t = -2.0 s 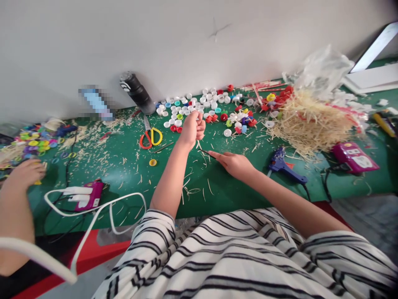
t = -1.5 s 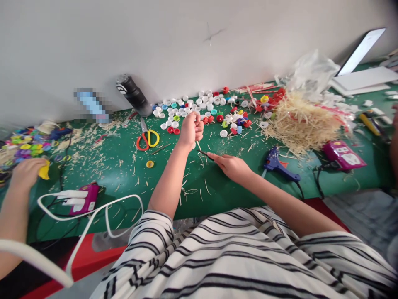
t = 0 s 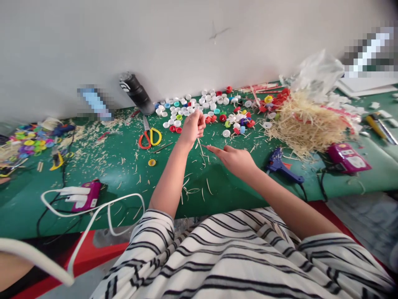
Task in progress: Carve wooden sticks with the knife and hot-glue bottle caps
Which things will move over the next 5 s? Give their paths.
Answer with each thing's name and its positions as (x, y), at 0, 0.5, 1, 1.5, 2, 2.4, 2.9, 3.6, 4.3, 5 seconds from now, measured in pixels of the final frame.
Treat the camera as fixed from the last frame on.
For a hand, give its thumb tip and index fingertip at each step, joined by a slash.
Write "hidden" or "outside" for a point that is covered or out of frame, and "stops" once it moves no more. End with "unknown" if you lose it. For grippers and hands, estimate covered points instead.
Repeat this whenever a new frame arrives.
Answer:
red utility knife: (211, 150) (210, 153) (210, 158) (214, 160) (214, 160) (215, 155) (215, 155) (214, 153) (212, 158) (213, 152)
left hand: (201, 105)/(202, 123) (196, 104)/(198, 123) (195, 103)/(199, 123) (205, 103)/(207, 124) (204, 101)/(206, 124) (193, 99)/(201, 121) (193, 101)/(200, 121) (192, 102)/(199, 122) (189, 99)/(197, 121) (195, 102)/(200, 121)
right hand: (221, 155)/(209, 146) (215, 160)/(208, 150) (215, 163)/(208, 154) (219, 165)/(212, 155) (220, 166)/(211, 155) (223, 161)/(214, 151) (225, 161)/(215, 152) (223, 158)/(215, 150) (220, 164)/(210, 155) (219, 157)/(211, 148)

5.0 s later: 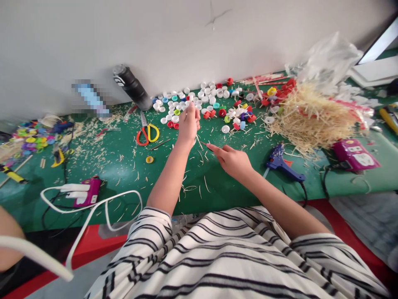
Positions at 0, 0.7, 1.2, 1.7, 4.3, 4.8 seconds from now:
short thin wooden stick: (198, 140) (195, 138) (190, 137) (199, 137) (211, 140) (210, 142)
red utility knife: (211, 149) (209, 148) (210, 155) (215, 142) hidden (227, 155)
left hand: (190, 96)/(196, 116) (191, 96)/(195, 117) (169, 85)/(183, 109) (176, 92)/(187, 112) (208, 107)/(209, 120) (210, 109)/(209, 124)

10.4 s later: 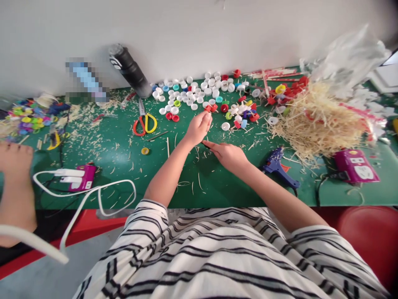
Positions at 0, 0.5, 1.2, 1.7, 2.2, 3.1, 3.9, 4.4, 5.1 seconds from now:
red utility knife: (208, 145) (215, 153) (204, 142) (207, 148) (206, 142) (207, 145) (204, 143) (206, 147) (213, 154)
right hand: (212, 150)/(205, 142) (221, 159)/(214, 150) (208, 146)/(202, 137) (212, 152)/(205, 144) (211, 146)/(204, 139) (215, 152)/(207, 143) (209, 146)/(202, 138) (212, 151)/(205, 142) (218, 157)/(211, 149)

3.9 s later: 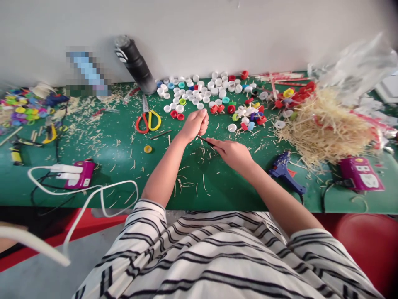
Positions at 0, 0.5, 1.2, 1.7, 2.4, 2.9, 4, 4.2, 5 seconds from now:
short thin wooden stick: (201, 140) (201, 139) (201, 140) (202, 140) (202, 140) (194, 135) (203, 174) stops
red utility knife: (210, 144) (212, 148) (218, 155) (229, 151) (236, 157) (236, 157) (235, 149) (234, 156) (224, 181)
left hand: (207, 105)/(204, 121) (206, 105)/(203, 120) (209, 108)/(206, 120) (212, 110)/(210, 120) (213, 112)/(211, 122) (199, 90)/(199, 107) (203, 155)/(201, 154) (193, 161)/(198, 168) (205, 185)/(202, 191)
right hand: (215, 147)/(208, 138) (218, 152)/(210, 142) (223, 158)/(216, 150) (235, 162)/(227, 151) (211, 228)/(196, 237) (213, 226)/(209, 233) (243, 158)/(236, 147) (240, 160)/(233, 152) (229, 184)/(218, 174)

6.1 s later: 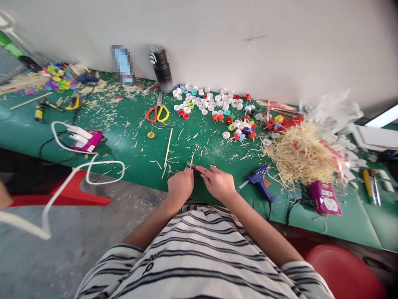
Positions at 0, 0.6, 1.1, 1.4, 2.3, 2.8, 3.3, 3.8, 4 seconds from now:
red utility knife: (200, 170) (200, 168) (203, 171) (202, 165) (204, 169) (205, 164) (202, 172) (200, 168) (200, 169)
right hand: (203, 175)/(198, 168) (203, 169)/(198, 161) (205, 174)/(200, 167) (203, 168)/(199, 162) (207, 172)/(202, 166) (206, 166)/(203, 161) (204, 175)/(200, 169) stops

